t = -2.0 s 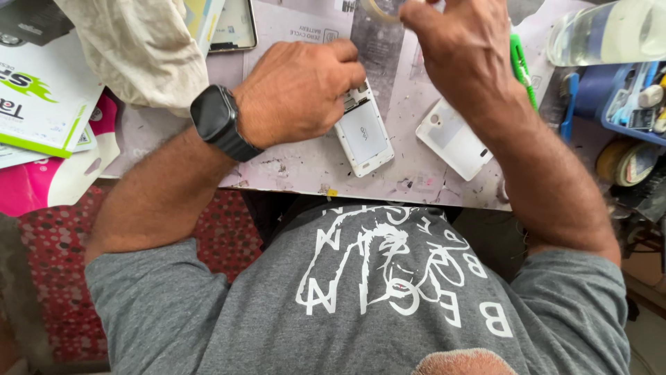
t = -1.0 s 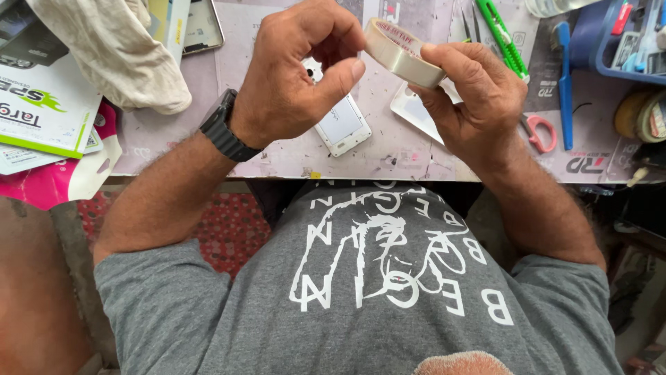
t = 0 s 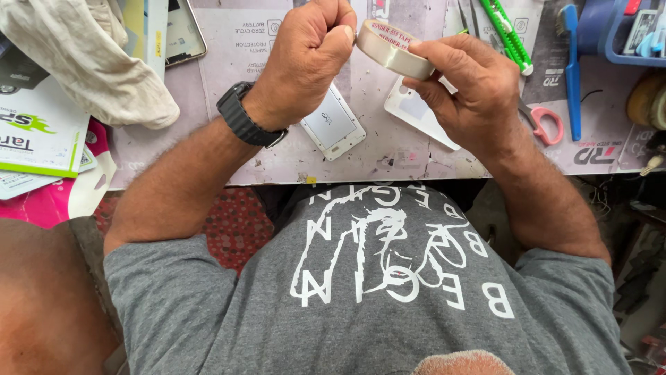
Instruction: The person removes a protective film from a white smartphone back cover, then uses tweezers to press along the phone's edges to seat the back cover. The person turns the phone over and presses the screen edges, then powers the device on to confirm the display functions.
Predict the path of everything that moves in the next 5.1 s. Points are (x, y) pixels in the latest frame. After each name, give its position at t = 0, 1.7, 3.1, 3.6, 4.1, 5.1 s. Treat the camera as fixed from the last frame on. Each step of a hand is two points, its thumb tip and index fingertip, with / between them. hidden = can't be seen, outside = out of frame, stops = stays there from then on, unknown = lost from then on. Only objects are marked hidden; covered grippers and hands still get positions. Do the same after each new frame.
roll of clear tape: (395, 48) hidden outside hidden hidden hidden
pink-handled scissors: (535, 118) (581, 160) (366, 63) (542, 95) (553, 97) (539, 73)
left hand: (346, 30)/(351, 45) outside outside/(343, 0) unknown
right hand: (407, 78)/(417, 53) (521, 158)/(520, 131) (387, 82)/(365, 74) (529, 103)/(548, 98) (538, 92)/(536, 82) (391, 63)/(388, 64)

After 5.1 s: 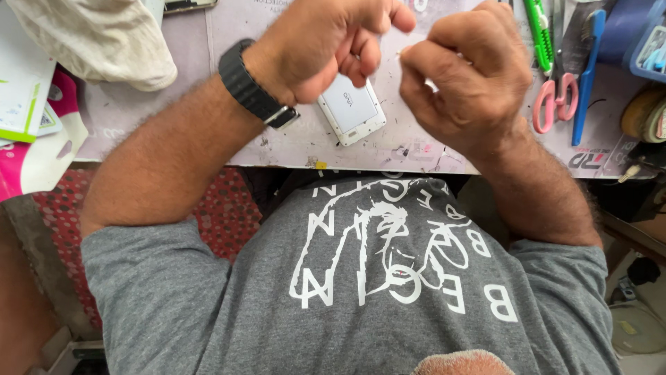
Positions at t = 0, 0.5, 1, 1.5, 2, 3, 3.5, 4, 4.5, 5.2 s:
white smartphone without back cover: (347, 100) (347, 100) (335, 87) (331, 89) (352, 80) (383, 78) (387, 82) stops
left hand: (387, 12)/(397, 18) (298, 123)/(274, 83) (295, 122)/(284, 68) (286, 89)/(282, 93) (316, 66)/(315, 75) (370, 28)/(383, 38) (375, 29)/(383, 38) (369, 37)/(373, 46) (372, 39)/(380, 42) (374, 37)/(381, 41)
right hand: (412, 53)/(414, 54) (397, 95)/(397, 68) (330, 127)/(349, 75) (320, 136)/(344, 82) (353, 118)/(385, 69) (390, 116)/(428, 72) (448, 40)/(478, 25) (424, 58)/(435, 47) (417, 56)/(423, 33) (412, 50)/(428, 32)

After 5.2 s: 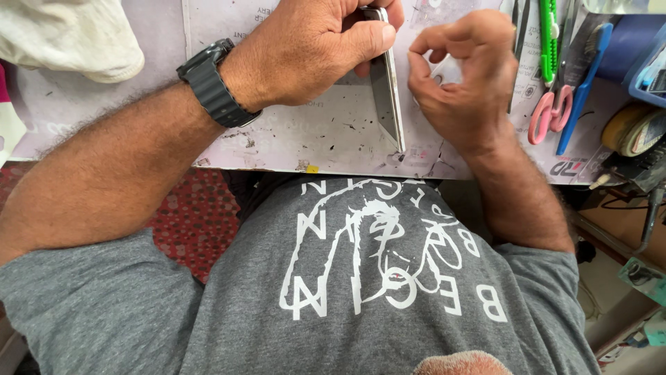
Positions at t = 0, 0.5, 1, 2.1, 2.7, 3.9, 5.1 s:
right hand: (420, 48)/(449, 34) (399, 59)/(464, 47) (392, 65)/(457, 53) (393, 63)/(455, 75) (391, 65)/(451, 86) (397, 59)/(451, 84) (405, 69)/(466, 47)

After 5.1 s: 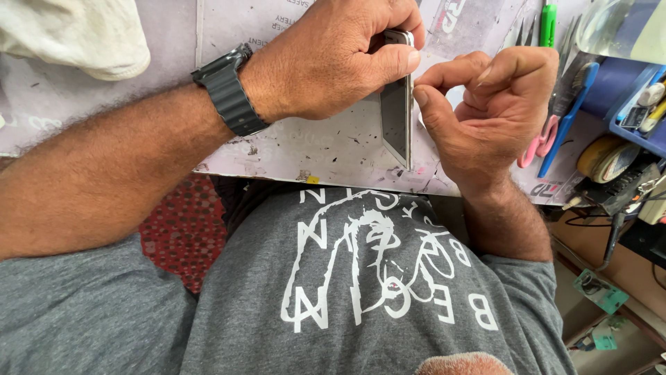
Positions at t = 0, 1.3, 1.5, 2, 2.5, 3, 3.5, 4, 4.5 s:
right hand: (421, 87)/(488, 75) (422, 82)/(488, 68) (423, 84)/(484, 71) (426, 79)/(485, 68) (424, 78)/(487, 68) (425, 79)/(485, 68) (451, 107)/(463, 89) (449, 87)/(435, 98) (448, 87)/(435, 101)

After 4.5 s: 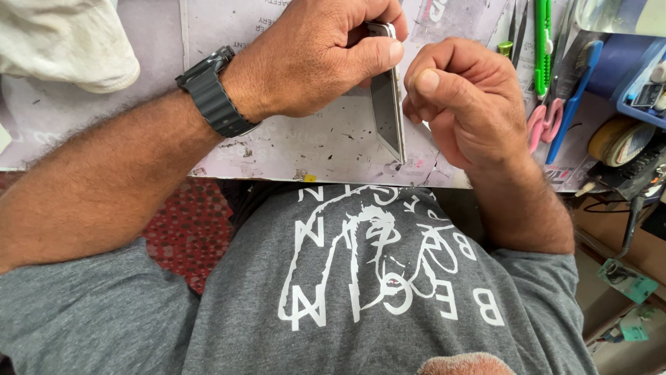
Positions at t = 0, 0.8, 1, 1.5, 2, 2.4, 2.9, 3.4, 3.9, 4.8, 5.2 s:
left hand: (385, 49)/(395, 45) (382, 53)/(396, 45) (383, 54)/(395, 48) (384, 51)/(397, 48) (387, 55)/(400, 46) (392, 55)/(395, 46) (386, 58)/(387, 54) (379, 56)/(384, 54) (396, 48)/(391, 53) (385, 42)/(387, 48) (384, 43)/(384, 55)
right hand: (432, 79)/(422, 94) (440, 83)/(426, 94) (436, 84)/(424, 93) (431, 84)/(425, 89) (434, 83)/(427, 84) (455, 83)/(440, 95) (441, 82)/(431, 89) (431, 81)/(422, 90) (419, 83)/(427, 62) (411, 71)/(409, 61) (412, 70)/(409, 60)

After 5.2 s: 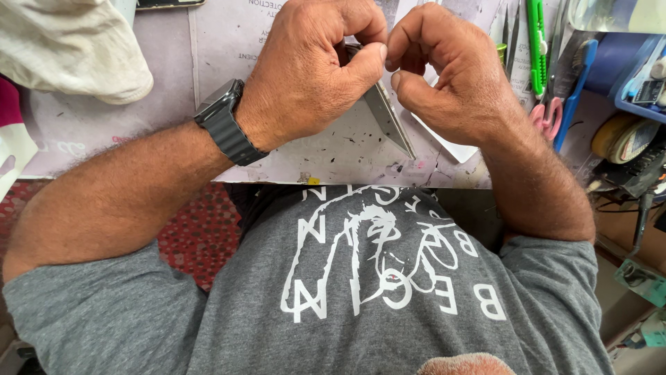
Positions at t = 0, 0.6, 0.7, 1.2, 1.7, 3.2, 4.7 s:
left hand: (371, 50)/(371, 61) (375, 45)/(368, 64) (372, 46)/(365, 65) (374, 47)/(368, 57) (376, 50)/(372, 53) (386, 56)/(378, 57) (385, 61)/(374, 54)
right hand: (403, 74)/(398, 64) (401, 74)/(404, 48) (398, 71)/(401, 54) (391, 65)/(399, 68) (416, 96)/(417, 105) (405, 86)/(413, 96) (405, 84)/(413, 96)

